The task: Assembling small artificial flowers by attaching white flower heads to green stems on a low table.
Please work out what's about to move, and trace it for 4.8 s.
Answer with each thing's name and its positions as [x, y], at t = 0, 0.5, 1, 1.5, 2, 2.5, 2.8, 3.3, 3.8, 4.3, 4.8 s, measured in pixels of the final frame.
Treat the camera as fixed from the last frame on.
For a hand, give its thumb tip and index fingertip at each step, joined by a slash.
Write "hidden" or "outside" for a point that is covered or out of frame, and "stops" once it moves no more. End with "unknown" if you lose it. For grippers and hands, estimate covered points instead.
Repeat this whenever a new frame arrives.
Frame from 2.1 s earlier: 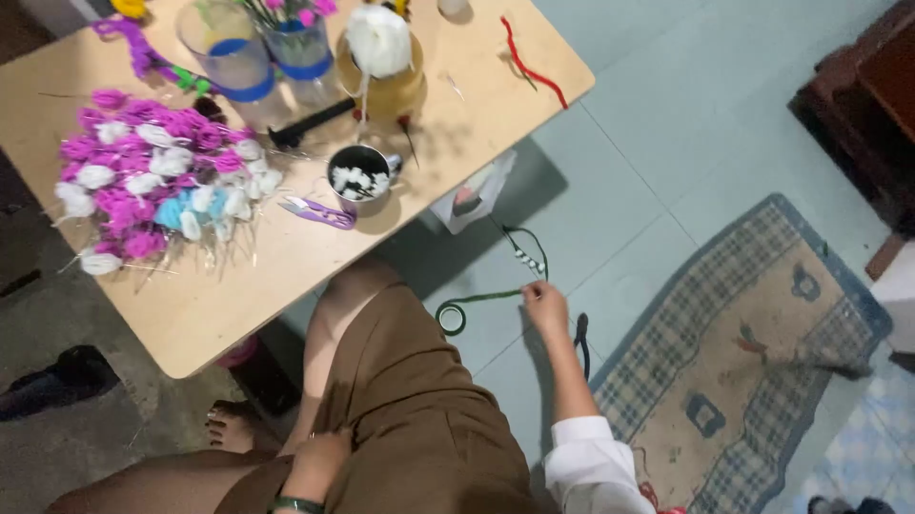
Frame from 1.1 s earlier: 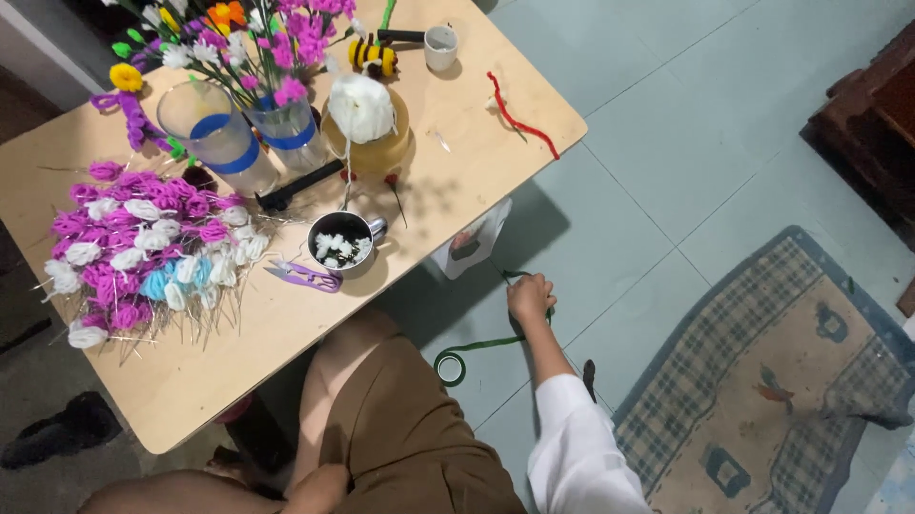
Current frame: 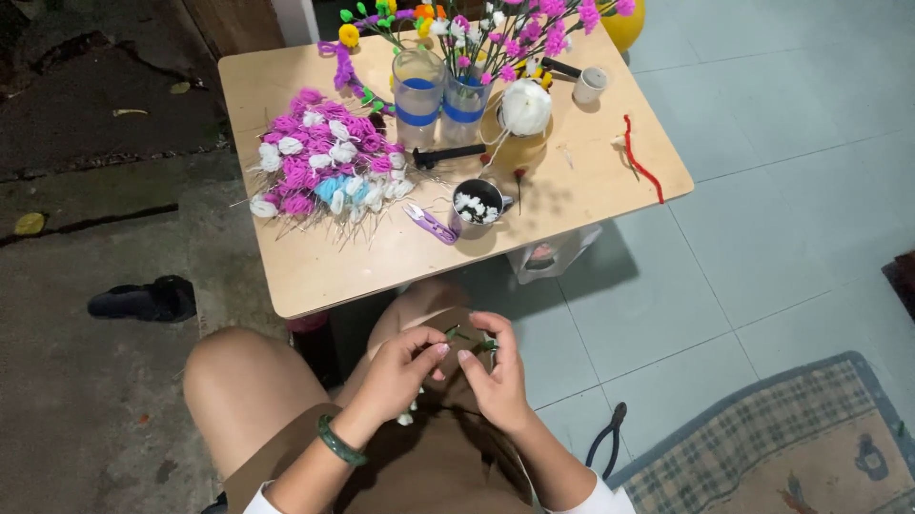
white flower sprig: [415, 403] [409, 408] [403, 414] [420, 385] [387, 437] [428, 380] [431, 372] [360, 447] [335, 410] [380, 416] [409, 395]
green floral tape roll: [483, 344] [428, 361] hidden hidden hidden hidden hidden hidden hidden [465, 378] [458, 383]
left hand: [440, 353]/[449, 352] [412, 373]/[421, 378] [427, 394]/[432, 393] [424, 396]/[422, 393] [425, 394]/[430, 393] [422, 385]/[428, 393] [416, 388]/[423, 371] [424, 397]/[429, 408] [402, 394]/[420, 381] [402, 396]/[404, 401] [406, 406]/[408, 407]
right hand: [465, 358]/[476, 318] [452, 370]/[438, 347] [443, 376]/[438, 372] [442, 376]/[437, 377] [442, 380]/[440, 379] [446, 376]/[442, 377] [445, 369]/[440, 371] [439, 390]/[439, 388] [440, 378]/[444, 381] [500, 363]/[479, 341] [421, 391]/[439, 398]

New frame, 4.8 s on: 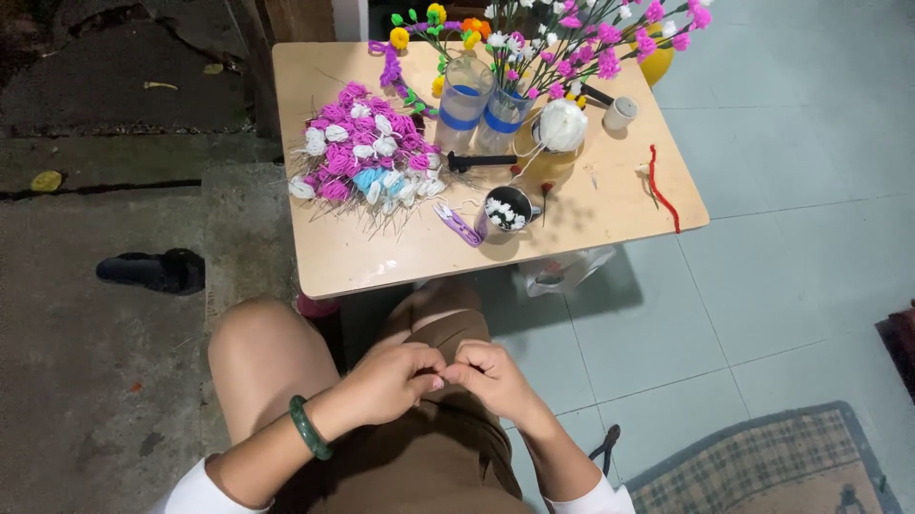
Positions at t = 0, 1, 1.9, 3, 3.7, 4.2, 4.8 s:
white flower sprig: [437, 374] [418, 302] [425, 310] [416, 301] [442, 298] [471, 301] [465, 301]
left hand: [433, 384]/[435, 385] [446, 367]/[443, 343] [433, 339]/[438, 334] [428, 324]/[431, 317] [436, 340]/[441, 332] [450, 343]/[453, 328] [451, 340]/[449, 340]
right hand: [447, 372]/[463, 381] [477, 335]/[474, 337] [430, 368]/[446, 367] [433, 359]/[443, 372] [433, 363]/[432, 361] [450, 330]/[461, 327] [458, 327]/[465, 332]

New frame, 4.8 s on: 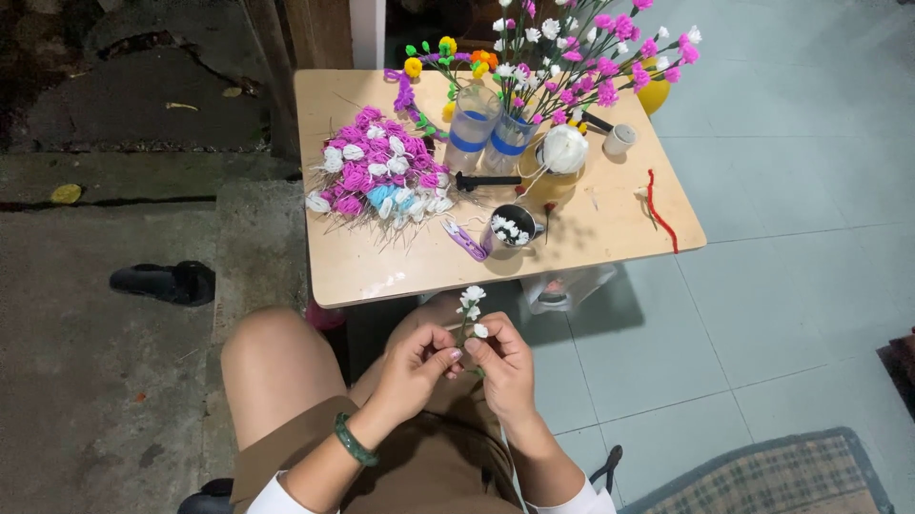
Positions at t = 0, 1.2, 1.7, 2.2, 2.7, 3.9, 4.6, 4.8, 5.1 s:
white flower sprig: [472, 313] [486, 313] [487, 323] [482, 327] [478, 321] [484, 350] [494, 367] [487, 354] [482, 359]
green floral tape roll: hidden [489, 364] [490, 364] [490, 364] [491, 364] hidden hidden [501, 391] [503, 389]
left hand: [458, 350]/[456, 351] [453, 354]/[459, 338] [456, 353]/[455, 344] [453, 352]/[454, 342] [464, 362]/[462, 356] [465, 370]/[464, 370] [473, 380]/[475, 383] [464, 370]/[474, 358] [466, 366]/[467, 359]
right hand: [466, 337]/[472, 342] [481, 331]/[484, 330] [477, 338]/[483, 343] [475, 352]/[487, 346] [486, 334]/[486, 325] [492, 342]/[479, 339] [486, 355]/[491, 354] [482, 348]/[487, 343] [478, 351]/[486, 343]

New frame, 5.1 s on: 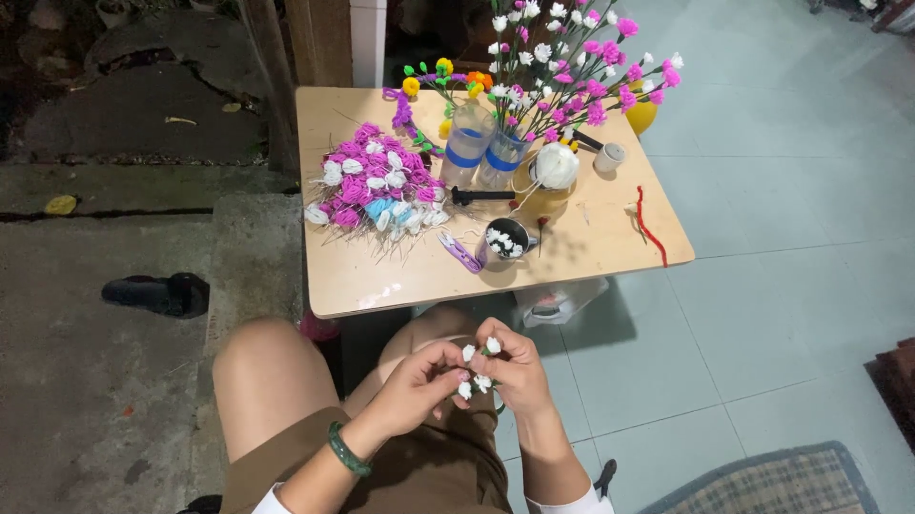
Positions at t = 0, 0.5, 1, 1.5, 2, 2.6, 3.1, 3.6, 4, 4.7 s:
white flower sprig: [478, 370] [465, 360] [459, 353] [458, 345] [444, 331] [463, 320] [462, 320] [423, 296] [457, 326] [412, 318]
green floral tape roll: [497, 400] [492, 391] [486, 390] [471, 388] [459, 397] [458, 396] [459, 398] [465, 379] [470, 383] [480, 391]
purple thread snips: [462, 253] [462, 253] [462, 253] [462, 253] [462, 253] [462, 253] [462, 253] [462, 253] [462, 253] [444, 247]
left hand: [462, 377]/[463, 370] [451, 366]/[457, 356] [445, 363]/[450, 358] [448, 359]/[453, 349] [440, 347]/[441, 332] [456, 356]/[455, 345] [448, 359]/[448, 341] [415, 337]/[413, 320] [449, 373]/[444, 344] [421, 354]/[415, 338]
right hand: [474, 362]/[481, 355] [497, 340]/[481, 329] [477, 344]/[470, 315] [465, 356]/[465, 348] [449, 368]/[451, 354] [452, 360]/[452, 355] [448, 362]/[447, 355] [480, 320]/[481, 291] [533, 302]/[470, 273] [447, 261]/[447, 248]

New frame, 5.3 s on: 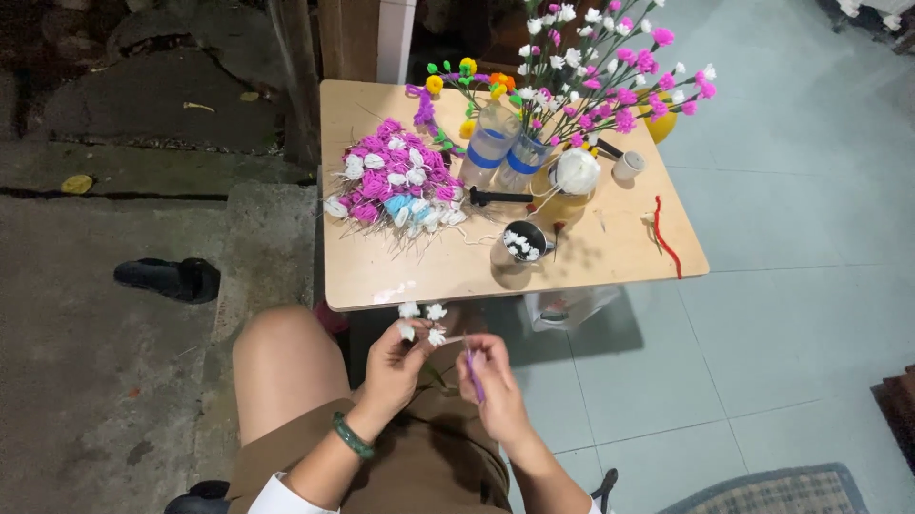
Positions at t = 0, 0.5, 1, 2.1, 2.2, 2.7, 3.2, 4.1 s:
white flower sprig: [422, 324] [433, 360] [438, 364] [415, 307] [416, 303] [435, 312] [477, 326] [619, 232]
green floral tape roll: hidden hidden hidden [501, 398] [504, 403] [450, 396] [473, 391] [518, 394]
purple thread snips: [473, 376] [475, 393] [475, 393] [519, 369] [513, 369] [487, 372] [507, 365] [628, 263]
left hand: [430, 349]/[429, 333] [440, 362]/[438, 349] [441, 364]/[445, 353] [428, 343]/[420, 330] [428, 340]/[424, 331] [439, 355]/[441, 333] [449, 356]/[458, 334] [407, 360]/[413, 350]
right hand: [476, 357]/[466, 343] [475, 378]/[468, 370] [473, 378]/[468, 370] [522, 340]/[495, 327] [519, 348]/[534, 309] [459, 376]/[456, 365] [488, 357]/[489, 352] [625, 263]/[624, 265]

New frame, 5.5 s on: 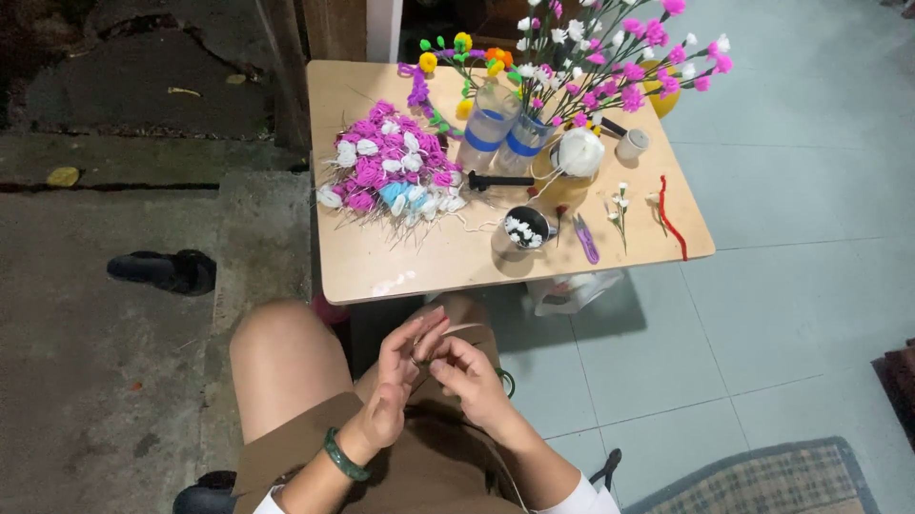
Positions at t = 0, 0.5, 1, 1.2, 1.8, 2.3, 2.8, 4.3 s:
green floral tape roll: [505, 383] [446, 372] [506, 388] [504, 388] [511, 379] [516, 372] [475, 383] hidden
left hand: [387, 386]/[421, 320] [436, 375]/[435, 360] [428, 372]/[429, 387] [421, 360]/[426, 375] [413, 275]/[404, 280] [410, 212]/[402, 198] [410, 213]/[407, 211] [459, 395]/[462, 395]
right hand: [436, 368]/[429, 359] [452, 376]/[449, 376] [438, 398]/[460, 351] [438, 376]/[458, 351] [464, 364]/[464, 354] [469, 362]/[468, 360] [482, 360]/[478, 359] [499, 379]/[494, 379]

